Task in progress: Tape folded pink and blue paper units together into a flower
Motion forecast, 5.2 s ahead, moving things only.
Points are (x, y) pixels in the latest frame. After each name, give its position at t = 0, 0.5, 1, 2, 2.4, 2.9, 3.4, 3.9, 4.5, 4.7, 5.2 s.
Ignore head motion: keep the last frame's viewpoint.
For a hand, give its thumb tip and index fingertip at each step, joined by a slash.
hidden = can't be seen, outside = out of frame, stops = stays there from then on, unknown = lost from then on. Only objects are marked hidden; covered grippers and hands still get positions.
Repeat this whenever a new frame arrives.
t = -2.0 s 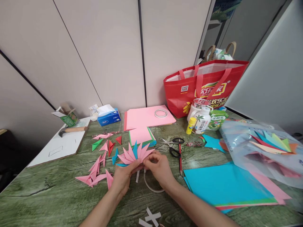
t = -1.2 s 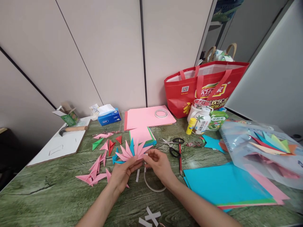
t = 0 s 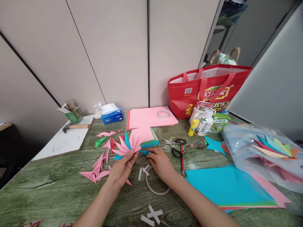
pink and blue paper flower: (129, 146) (131, 148) (134, 150) (136, 152) (137, 153) (137, 152) (137, 152) (137, 153) (139, 155) (140, 154) (144, 153)
folded blue paper unit: (145, 152) (151, 147) (150, 152) (150, 152) (151, 152) (151, 152) (151, 152) (152, 153) (155, 154) (156, 153) (159, 152)
left hand: (132, 152)/(131, 151) (137, 153)/(135, 154) (139, 155)/(137, 155) (141, 156)/(140, 157) (142, 156)/(141, 155) (141, 155)/(142, 156) (142, 156)/(141, 156) (143, 158)/(140, 158) (146, 160)/(142, 162) (146, 159)/(144, 156) (145, 158)/(145, 156)
right hand: (151, 159)/(146, 160) (151, 152)/(152, 149) (148, 155)/(150, 155) (146, 156)/(148, 158) (144, 155)/(147, 155) (145, 155)/(149, 157) (145, 155)/(148, 156) (145, 157)/(147, 156) (145, 157)/(146, 157) (147, 153)/(149, 155) (148, 156)/(149, 152)

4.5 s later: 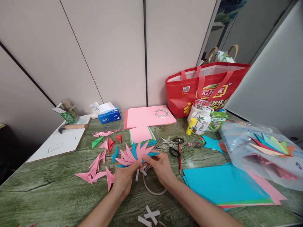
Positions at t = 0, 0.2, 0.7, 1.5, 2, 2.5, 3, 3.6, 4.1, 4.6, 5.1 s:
pink and blue paper flower: (136, 156) (137, 155) (140, 154) (144, 158) (143, 172) (140, 170) (139, 168) stops
folded blue paper unit: (152, 154) (153, 153) (156, 152) (151, 141) (139, 155) (136, 153) stops
left hand: (143, 160)/(139, 163) (143, 160)/(141, 156) (141, 158)/(142, 156) (130, 153)/(138, 145) (142, 162)/(140, 165) (139, 160)/(138, 160) (141, 160)/(138, 161) (140, 160)/(136, 161) (140, 159)/(138, 159) (140, 159)/(139, 158) (140, 160)/(138, 161)
right hand: (142, 158)/(143, 157) (144, 154)/(146, 155) (144, 157)/(146, 153) (149, 149)/(150, 144) (142, 164)/(145, 162) (145, 158)/(142, 156) (142, 156)/(140, 157) (140, 156)/(142, 161) (142, 155)/(145, 161) (142, 153)/(142, 157) unknown

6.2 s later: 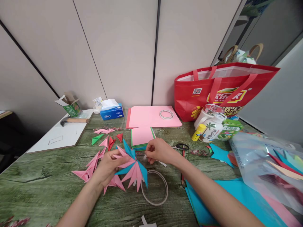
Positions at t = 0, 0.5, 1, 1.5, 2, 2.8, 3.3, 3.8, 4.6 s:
pink and blue paper flower: (132, 166) (121, 169) (125, 177) (130, 176) stops
folded blue paper unit: (127, 149) (121, 149) (126, 156) (131, 155) (131, 155) (133, 155) (131, 154) stops
folded pink paper unit: hidden hidden hidden (145, 146) (147, 150) (138, 154) (136, 153) stops
white tape backing strip: (145, 158) (144, 162) (144, 167) (143, 172) stops
left hand: (131, 158)/(127, 157) (121, 158)/(121, 156) (124, 163)/(125, 161) (132, 163)/(129, 165) (134, 163)/(129, 165) (136, 164)/(133, 165) stops
right hand: (149, 155)/(148, 159) (130, 174)/(126, 174) (129, 176)/(125, 177) (146, 143)/(143, 141) (143, 150)/(144, 150) (136, 159)/(137, 156) (137, 162)/(140, 157) (135, 164)/(140, 159) (133, 164)/(140, 158)

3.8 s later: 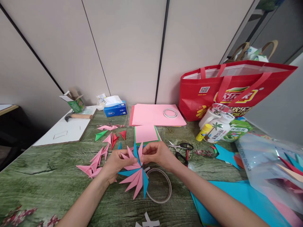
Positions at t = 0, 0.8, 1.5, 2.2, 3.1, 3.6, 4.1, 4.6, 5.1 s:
pink and blue paper flower: (135, 172) (135, 171) (135, 169) (134, 166) (135, 164) (134, 160) (140, 173) (141, 176) (139, 172)
folded blue paper unit: (135, 151) (134, 151) (134, 151) (133, 149) (134, 151) (136, 155) (141, 179) (142, 184) (140, 177)
folded pink paper unit: (141, 151) (139, 150) (139, 151) (139, 149) (140, 150) (144, 154) (151, 174) (151, 183) (149, 174)
left hand: (140, 160)/(136, 161) (140, 159)/(135, 160) (139, 160)/(134, 161) (137, 158)/(133, 158) (138, 157)/(133, 160) (137, 160)/(137, 158) (135, 174)/(144, 171) (137, 176)/(145, 176) (132, 174)/(142, 171)
right hand: (140, 161)/(144, 156) (138, 161)/(144, 156) (138, 162)/(143, 155) (138, 162)/(142, 154) (138, 161)/(145, 156) (140, 163)/(144, 156) (149, 171)/(147, 163) (148, 174)/(146, 168) (146, 167)/(142, 166)

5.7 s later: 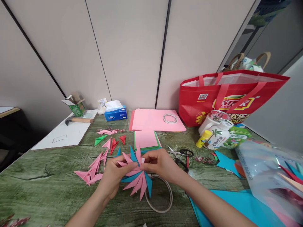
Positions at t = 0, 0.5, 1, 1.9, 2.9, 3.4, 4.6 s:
pink and blue paper flower: (137, 174) (140, 174) (136, 175) (138, 176) (138, 181) stops
left hand: (139, 164)/(135, 165) (140, 167)/(137, 167) (137, 160)/(128, 168) (138, 161)/(129, 170) (139, 164)/(132, 170) stops
right hand: (137, 169)/(144, 169) (141, 168)/(145, 167) (141, 161)/(139, 160) (141, 163)/(141, 165) (149, 169)/(145, 168) unknown

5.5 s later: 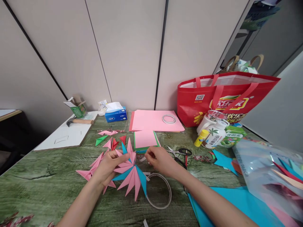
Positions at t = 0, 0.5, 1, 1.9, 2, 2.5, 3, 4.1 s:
pink and blue paper flower: (130, 170) (118, 170) (107, 177) (123, 184) (126, 186) (131, 185) stops
folded blue paper unit: (124, 149) (115, 145) (103, 150) (121, 159) (123, 161) (128, 164) stops
folded pink paper unit: (130, 148) (120, 144) (109, 149) (127, 158) (129, 160) (134, 162) stops
folded pink paper unit: hidden (129, 156) (135, 156) (144, 156) (144, 158) (143, 162) (140, 163) (139, 164)
white tape backing strip: (143, 159) (138, 164) (132, 169) (132, 169) hidden hidden hidden hidden
left hand: (131, 156)/(122, 163) (118, 152)/(114, 156) (106, 157)/(105, 158) (127, 168)/(119, 171) (130, 171)/(122, 173) (135, 173)/(127, 176) stops

